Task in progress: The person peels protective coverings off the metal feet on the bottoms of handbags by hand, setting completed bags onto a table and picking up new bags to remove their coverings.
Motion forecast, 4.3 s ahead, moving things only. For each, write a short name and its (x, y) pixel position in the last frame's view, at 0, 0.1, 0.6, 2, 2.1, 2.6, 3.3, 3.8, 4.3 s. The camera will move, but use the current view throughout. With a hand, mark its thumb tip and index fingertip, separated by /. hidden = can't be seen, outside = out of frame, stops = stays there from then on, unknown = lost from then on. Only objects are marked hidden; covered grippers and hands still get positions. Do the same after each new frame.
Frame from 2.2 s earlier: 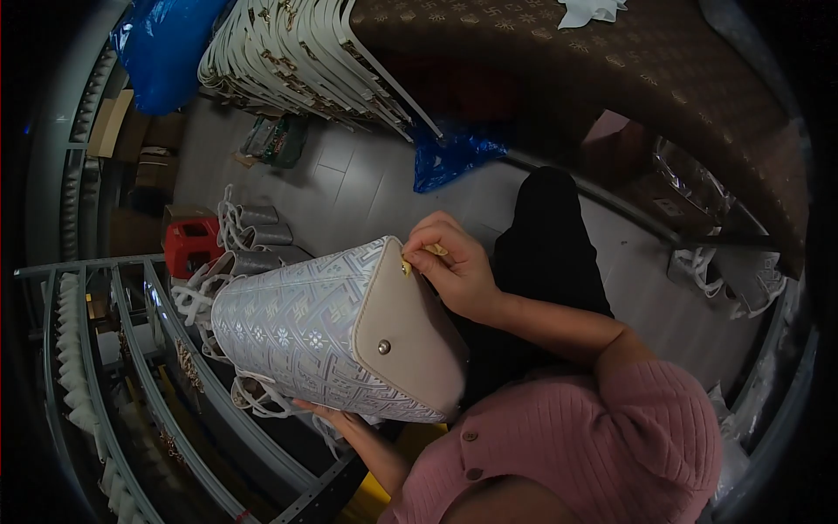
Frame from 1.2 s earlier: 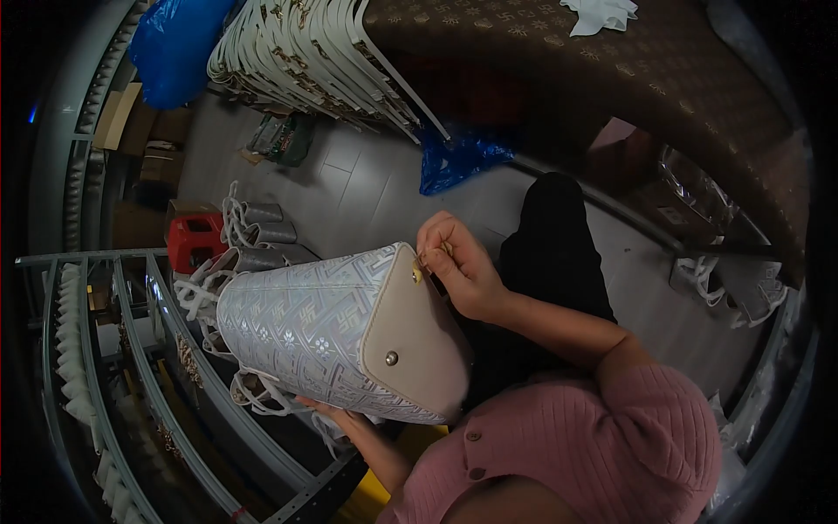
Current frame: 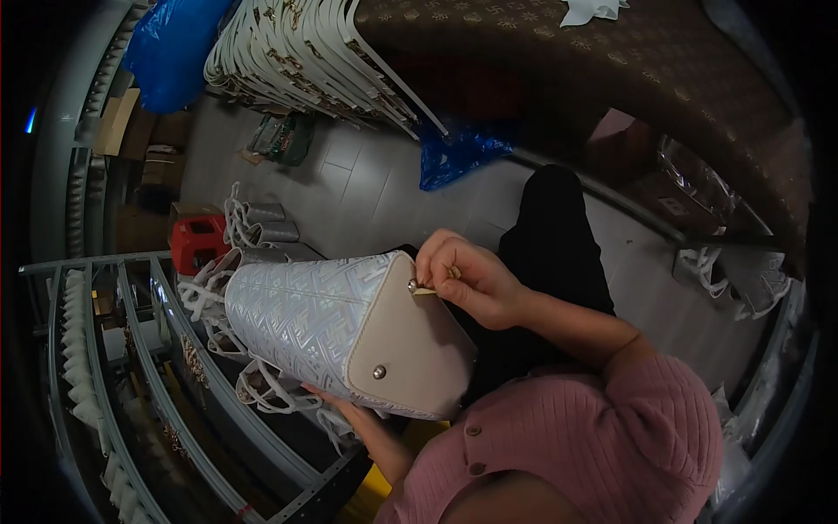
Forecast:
silver patterned handbag: (347, 330) (347, 329) (374, 278) hidden hidden hidden hidden hidden hidden
white cloth: (592, 10) (592, 10) (592, 10) (592, 10) (592, 10) (592, 10) outside outside outside
left hand: (300, 388)/(313, 345) (300, 386)/(313, 345) (281, 365)/(270, 329) (573, 164)/(591, 122) (495, 202)/(497, 173) (357, 349)/(356, 347) (389, 286)/(390, 284) (367, 250)/(365, 248) (397, 242)/(392, 240)
right hand: (443, 287)/(445, 288) (450, 282)/(450, 285) (542, 203)/(539, 207) unknown

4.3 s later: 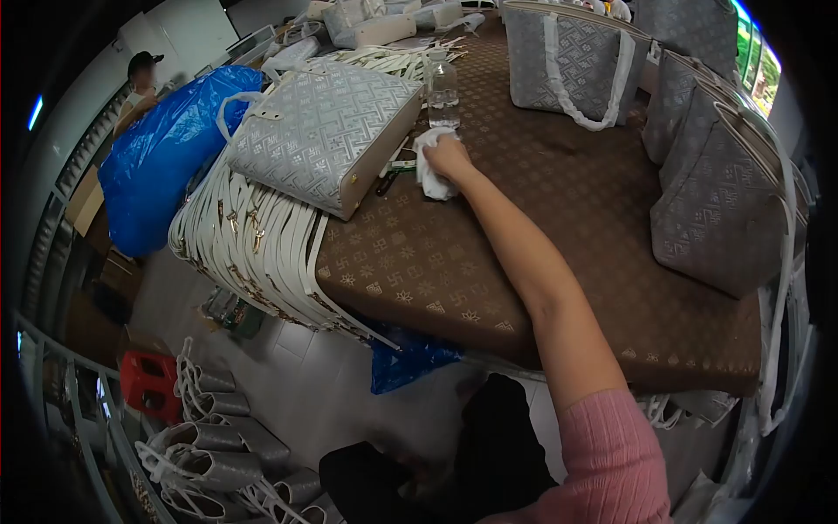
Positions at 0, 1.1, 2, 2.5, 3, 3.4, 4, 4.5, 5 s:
white cloth: (436, 164) (410, 184) (410, 184) (410, 184) (410, 184) (410, 184) (410, 184) (410, 184) hidden
wad of yellow film scraps: hidden outside outside outside outside (387, 381) (427, 222) (399, 246) hidden
left hand: (358, 472)/(353, 468) outside/(396, 519) outside outside outside outside outside outside outside
right hand: (432, 147)/(444, 143) outside/(381, 523) outside (391, 515)/outside (386, 516)/(390, 522) (395, 376)/(391, 367) (426, 225)/(428, 212) (430, 228)/(422, 219) outside

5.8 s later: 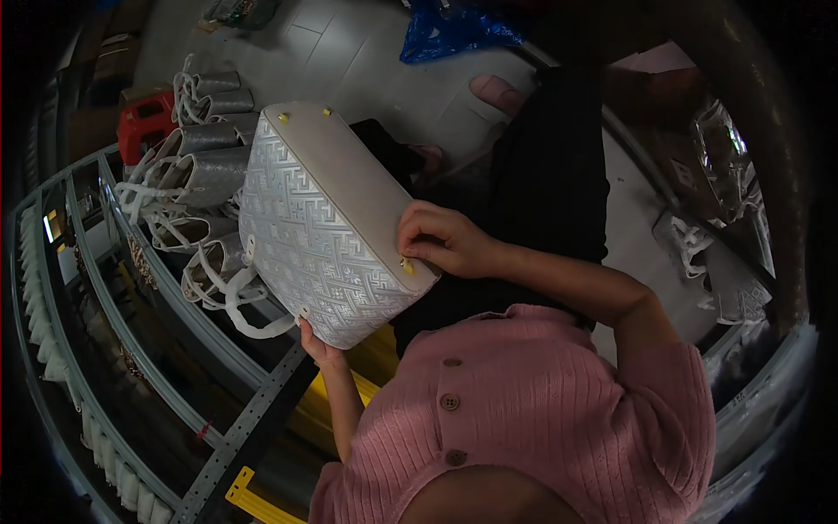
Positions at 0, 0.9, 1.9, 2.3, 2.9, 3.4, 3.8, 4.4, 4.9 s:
wad of yellow film scraps: (407, 265) (399, 267) (399, 264) (405, 268) (441, 241) hidden hidden hidden (357, 107)
left hand: (299, 318)/(308, 296) (303, 315)/(311, 292) (304, 311)/(312, 288) (303, 312)/(312, 289) (304, 313)/(313, 290) (304, 311)/(314, 289) (306, 309)/(315, 287) (283, 310)/(292, 287) (272, 307)/(276, 283)
right hand: (410, 258)/(408, 253) (410, 257)/(399, 253) (406, 253)/(406, 251) (416, 263)/(421, 259) (441, 241)/(443, 236) (442, 236)/(435, 227) (436, 245)/(436, 238) (452, 158)/(452, 164) (343, 118)/(340, 112)

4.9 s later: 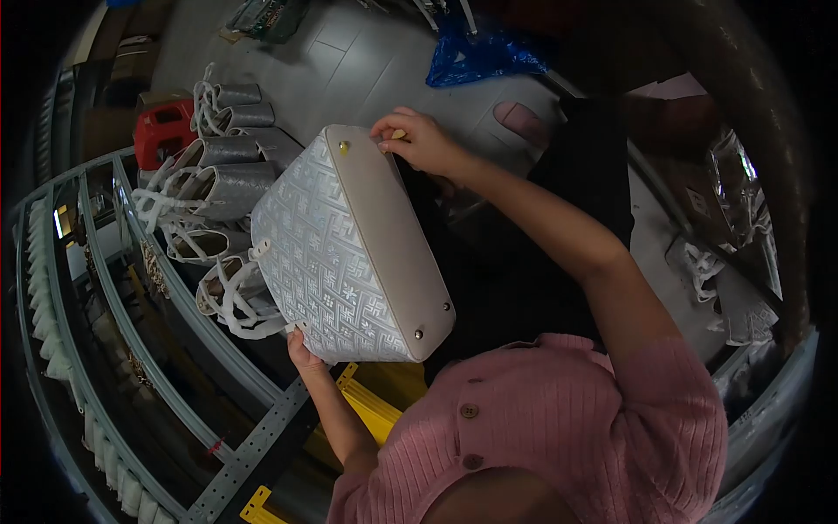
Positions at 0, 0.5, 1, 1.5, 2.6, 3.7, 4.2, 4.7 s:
silver patterned handbag: (351, 252) (354, 249) (355, 246) (356, 242) (359, 237) stops
wad of yellow film scraps: (397, 134) (411, 117) (425, 101) (380, 118) hidden (383, 114) hidden hidden
right hand: (383, 145)/(379, 138) (389, 150)/(387, 148) (434, 94)/(430, 98) (365, 135)/(363, 126) (365, 137)/(364, 133) (374, 127)/(366, 120) (369, 122)/(363, 124) (380, 120)/(379, 120)

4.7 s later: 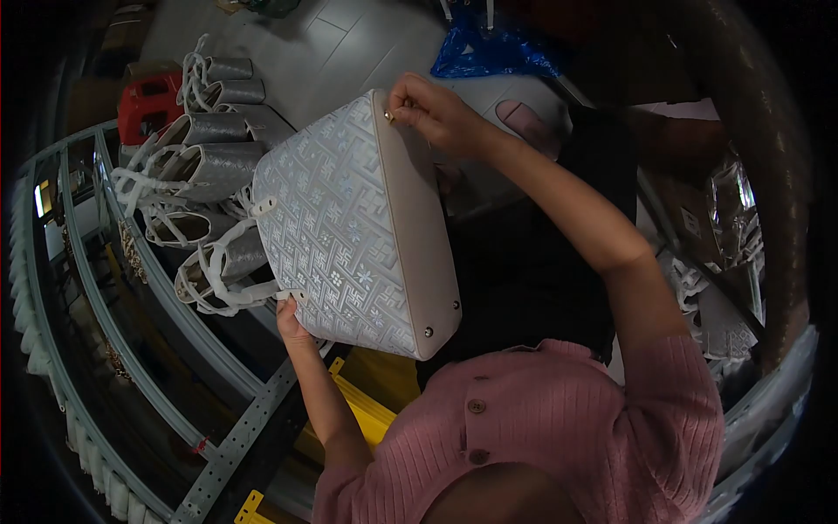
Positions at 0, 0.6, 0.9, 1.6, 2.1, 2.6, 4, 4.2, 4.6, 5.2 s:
silver patterned handbag: (360, 232) (360, 229) (357, 223) outside hidden hidden hidden hidden hidden hidden
silver patterned handbag: hidden hidden hidden hidden hidden hidden (287, 311) (287, 311) (306, 290) (308, 276)
right hand: (400, 114)/(398, 114) (398, 116)/(396, 115) (445, 75)/(439, 76) (628, 173)/(627, 169) (633, 171)/(628, 167) (637, 158)/(633, 155) (514, 134)/(502, 115) (512, 130)/(501, 143) (551, 159)/(539, 158) (569, 155)/(555, 173)

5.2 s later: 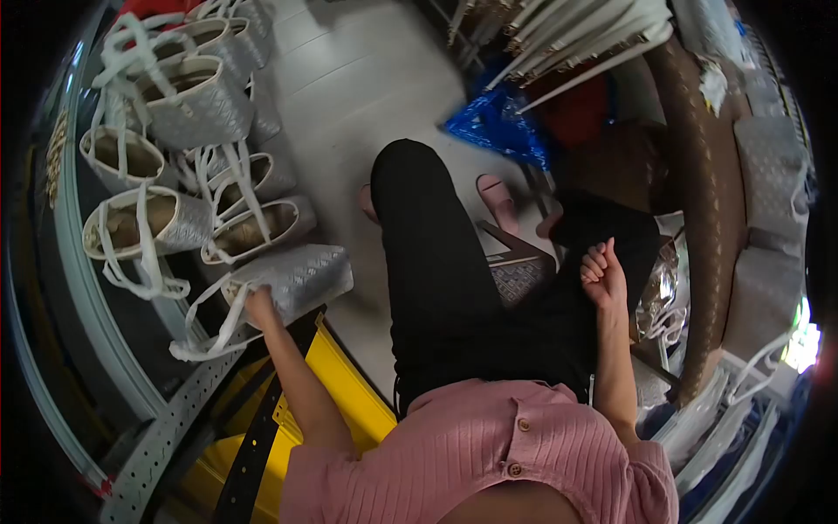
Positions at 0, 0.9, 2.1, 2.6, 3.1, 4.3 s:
silver patterned handbag: (291, 282) (623, 212) (564, 248) (547, 247) (536, 245) (521, 250)
left hand: (266, 284)/(262, 287) (516, 225)/(494, 162) (512, 272)/(479, 230) (496, 268)/(463, 229) (478, 269)/(445, 235) (467, 293)/(439, 278)
right hand: (612, 240)/(604, 250) (662, 292)/(659, 288) (617, 369)/(621, 366) (630, 355)/(624, 355) (594, 361)/(596, 353) (612, 368)/(611, 365)

